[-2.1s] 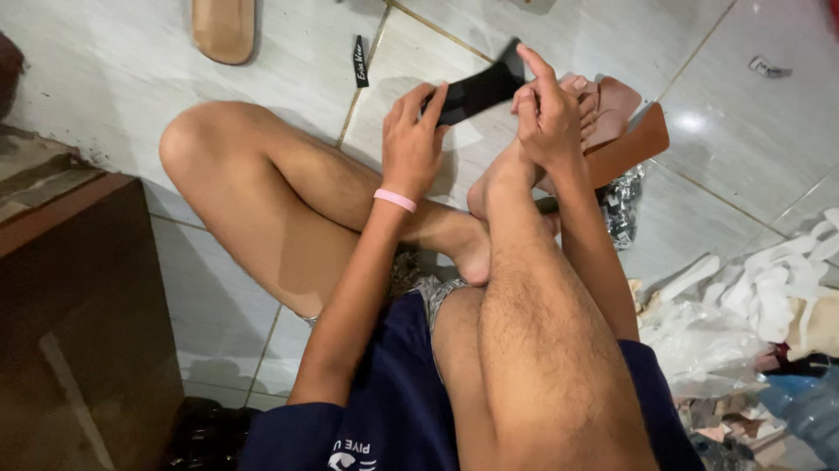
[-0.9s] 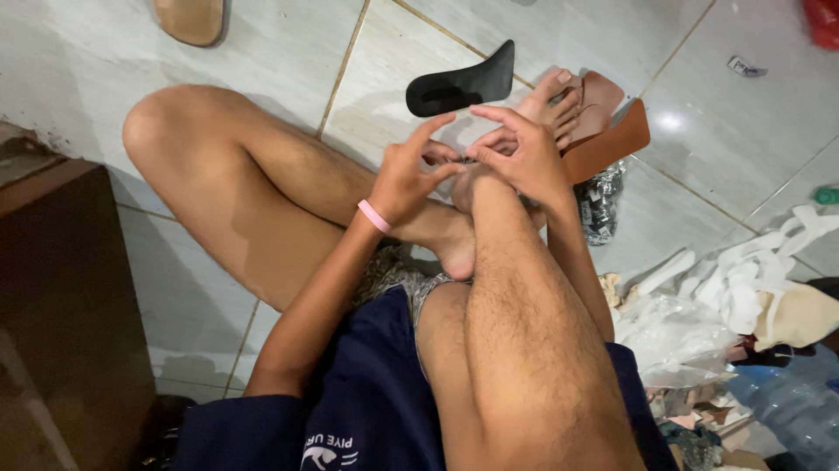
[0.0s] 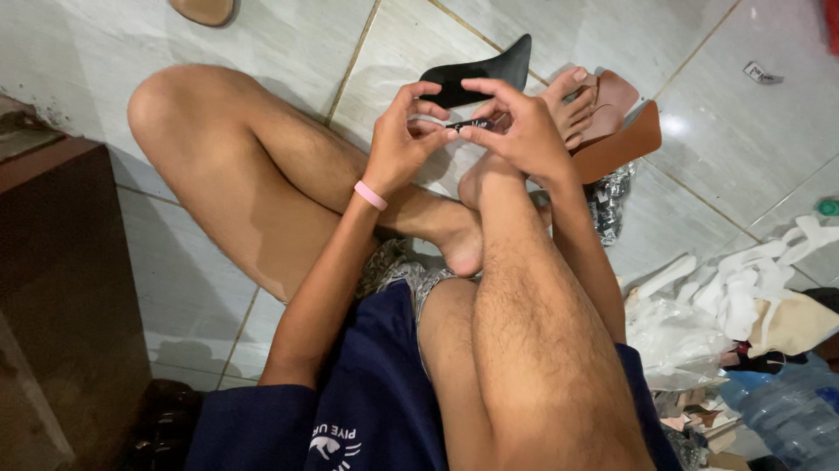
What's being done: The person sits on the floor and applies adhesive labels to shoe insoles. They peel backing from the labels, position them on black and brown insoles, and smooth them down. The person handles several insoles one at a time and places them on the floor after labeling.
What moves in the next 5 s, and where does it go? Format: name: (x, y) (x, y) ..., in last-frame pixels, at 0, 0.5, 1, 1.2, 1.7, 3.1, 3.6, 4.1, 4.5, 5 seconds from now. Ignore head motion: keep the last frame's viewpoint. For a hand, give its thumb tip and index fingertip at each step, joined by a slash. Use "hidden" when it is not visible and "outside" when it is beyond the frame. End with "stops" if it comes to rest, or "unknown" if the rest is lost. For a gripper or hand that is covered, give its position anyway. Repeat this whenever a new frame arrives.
two-sided black and brown insole: (478, 73) (452, 54) (430, 42) (423, 35) (421, 38) (413, 42) (416, 45) (407, 49) (407, 47) (396, 51)
small black label with white lettering: (468, 126) (443, 73) (421, 61) (414, 55) (406, 57) (404, 59) (407, 62) (395, 66) (395, 64) (384, 67)
left hand: (454, 133)/(437, 88) (399, 134)/(402, 92) (386, 127)/(380, 75) (385, 120)/(378, 64) (388, 123)/(378, 64) (378, 126)/(371, 66) (384, 134)/(379, 83) (384, 133)/(369, 71) (386, 134)/(370, 68) (378, 135)/(370, 68)
right hand: (461, 133)/(466, 76) (434, 80)/(457, 40) (407, 66)/(434, 22) (402, 58)/(428, 13) (409, 55)/(429, 14) (414, 49)/(431, 15) (417, 54)/(434, 21) (407, 57)/(422, 26) (407, 54)/(421, 23) (389, 64)/(407, 21)

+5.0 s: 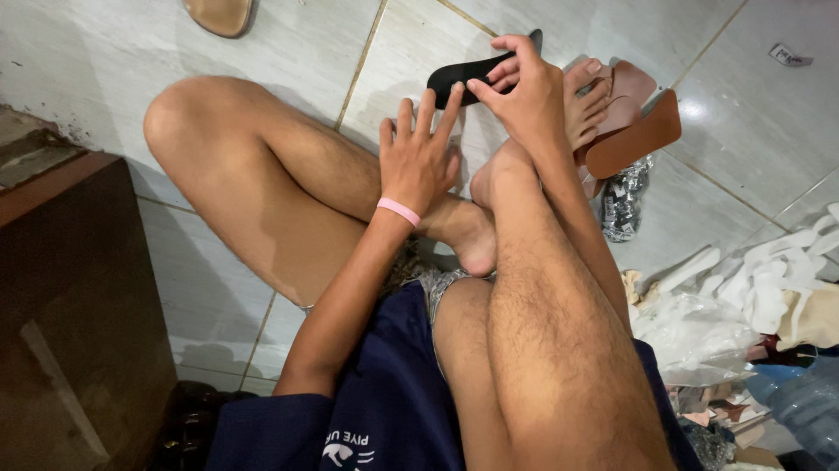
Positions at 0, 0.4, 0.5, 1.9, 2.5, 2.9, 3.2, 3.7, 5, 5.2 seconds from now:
two-sided black and brown insole: (481, 72) (474, 74) (470, 72) (450, 96) (452, 107) (463, 118) (480, 142) (465, 134) (477, 127) (479, 131)
small black label with white lettering: (465, 86) (459, 88) (456, 87) (436, 108) (435, 115) (447, 130) (461, 151) (448, 155) (464, 156) (467, 162)
left hand: (451, 152)/(458, 89) (449, 153)/(450, 88) (447, 152)/(447, 88) (422, 181)/(412, 127) (425, 189)/(413, 135) (430, 198)/(423, 148) (445, 204)/(435, 167) (446, 174)/(419, 144) (459, 175)/(458, 155) (460, 178)/(463, 162)
right hand: (470, 83)/(493, 43) (464, 83)/(487, 44) (463, 80)/(485, 41) (451, 101)/(474, 61) (462, 109)/(486, 72) (463, 120)/(500, 78) (521, 131)/(544, 107) (521, 124)/(536, 104) (485, 151)/(533, 87) (480, 149)/(533, 88)

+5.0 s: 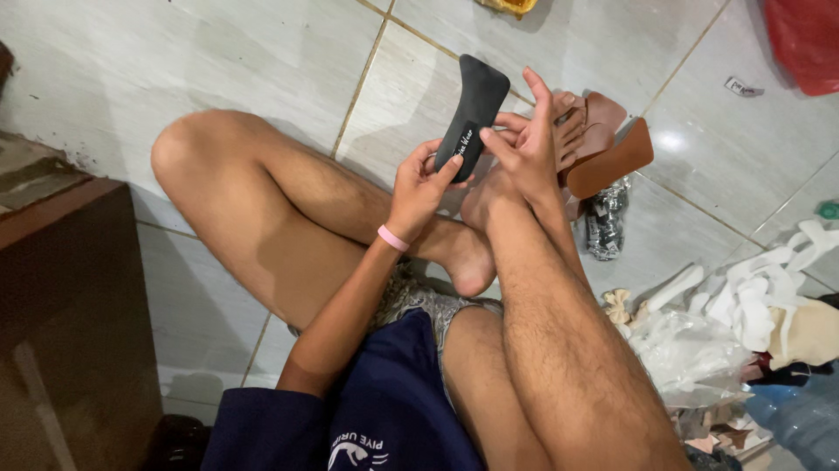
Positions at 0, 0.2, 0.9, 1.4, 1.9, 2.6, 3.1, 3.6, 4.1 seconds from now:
two-sided black and brown insole: (475, 114) (476, 118) (476, 122) (478, 120) (478, 116) (487, 103) (488, 99) (488, 102) (508, 137)
small black label with white lettering: (463, 141) (466, 148) (465, 150) (466, 150) (467, 147) (475, 129) (471, 120) (470, 119) hidden
left hand: (457, 160)/(456, 142) (459, 164)/(462, 150) (462, 152)/(462, 142) (451, 168)/(455, 147) (462, 164)/(459, 144) (451, 146)/(456, 132) (438, 137)/(441, 126) (436, 138)/(437, 117) (440, 151)/(446, 137)
right hand: (484, 134)/(529, 71) (478, 132)/(528, 72) (474, 139)/(523, 78) (484, 132)/(528, 79) (486, 126)/(525, 75) (497, 113)/(532, 68) (503, 112)/(548, 65) (501, 116)/(552, 70) (511, 130)/(540, 84)

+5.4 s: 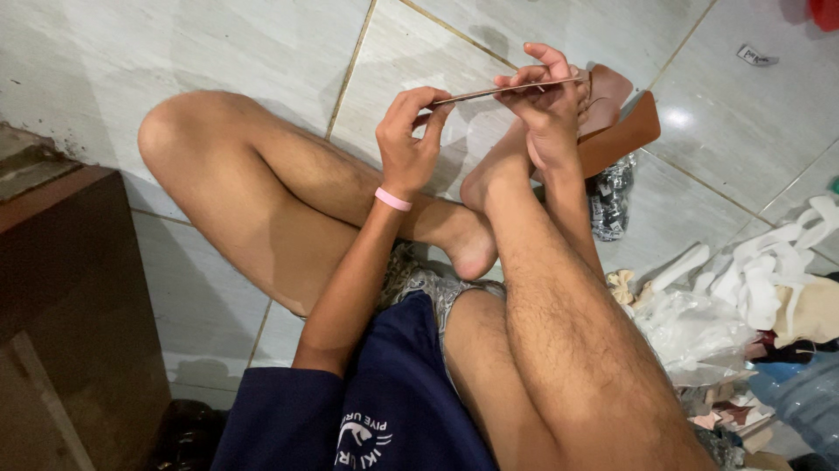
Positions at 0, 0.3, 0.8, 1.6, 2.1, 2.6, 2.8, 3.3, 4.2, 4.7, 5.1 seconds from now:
two-sided black and brown insole: (505, 90) (501, 89) (503, 91) (492, 66) (489, 67) (489, 71) (491, 73) (490, 78) (501, 64) stops
small black label with white lettering: hidden hidden hidden (466, 75) (465, 78) (465, 85) (467, 94) (470, 101) (494, 95) stops
left hand: (445, 106)/(443, 93) (436, 101)/(435, 92) (431, 100)/(430, 89) (430, 91)/(422, 70) (426, 94)/(428, 76) (439, 95)/(434, 81) (455, 98)/(453, 91) (453, 102)/(462, 107) (467, 120)/(477, 120) (470, 124)/(478, 112) (470, 124)/(475, 109)
right hand: (501, 94)/(527, 48) (495, 96)/(522, 50) (496, 93)/(520, 51) (513, 71)/(532, 41) (508, 71)/(536, 35) (496, 81)/(538, 31) (495, 88)/(535, 30) (486, 90)/(534, 28) (526, 62)/(547, 19) (520, 67)/(545, 21) (517, 70)/(546, 21)

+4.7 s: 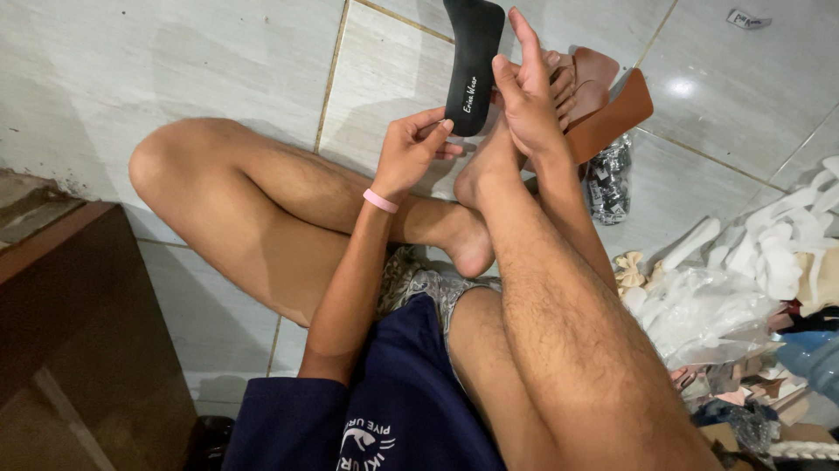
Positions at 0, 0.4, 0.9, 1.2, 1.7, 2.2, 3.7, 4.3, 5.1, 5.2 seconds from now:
two-sided black and brown insole: (473, 63) (473, 63) (441, 78) (372, 37) (310, 9) (322, 23) outside stops
small black label with white lettering: (469, 96) (469, 96) (443, 103) (373, 64) (296, 47) (311, 57) hidden hidden hidden hidden
plain brown insole: (612, 122) (612, 122) (612, 122) (620, 105) (615, 113) (484, 86) (466, 76) (428, 67) (428, 52) (428, 53)
left hand: (450, 123)/(458, 110) (450, 123)/(455, 106) (438, 109)/(436, 100) (368, 72)/(360, 64) (265, 47)/(226, 21) (305, 81)/(277, 43) (456, 136)/(448, 89) (395, 100)/(377, 81) (403, 108)/(391, 67) (403, 109)/(391, 68)
right hand: (493, 60)/(515, 11) (491, 64)/(516, 11) (473, 77)/(503, 22) (608, 92)/(670, 76) (647, 106)/(712, 90) (517, 86)/(552, 40) (494, 51)/(500, 21) (467, 42)/(490, 12) outside outside

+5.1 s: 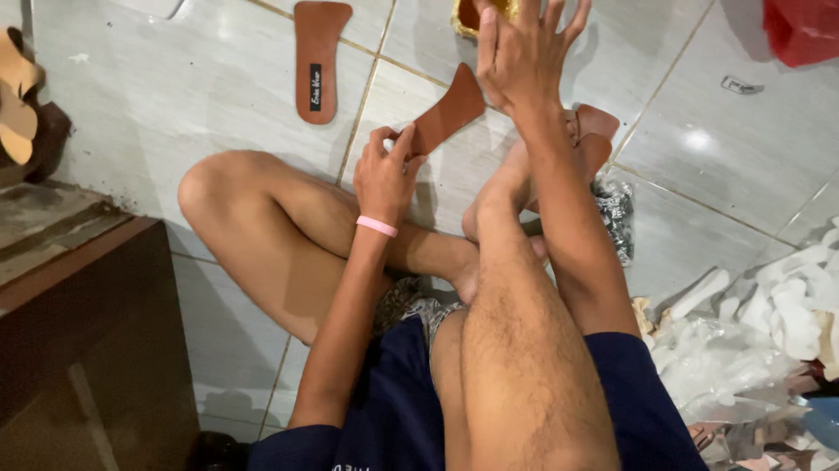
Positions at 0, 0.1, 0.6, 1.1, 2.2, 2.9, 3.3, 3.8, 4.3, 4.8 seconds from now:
right hand: (496, 16)/outside (493, 16)/(481, 2) (535, 35)/(516, 5) (546, 77)/(547, 36) (452, 156)/(427, 138) (456, 153)/(429, 130) stops

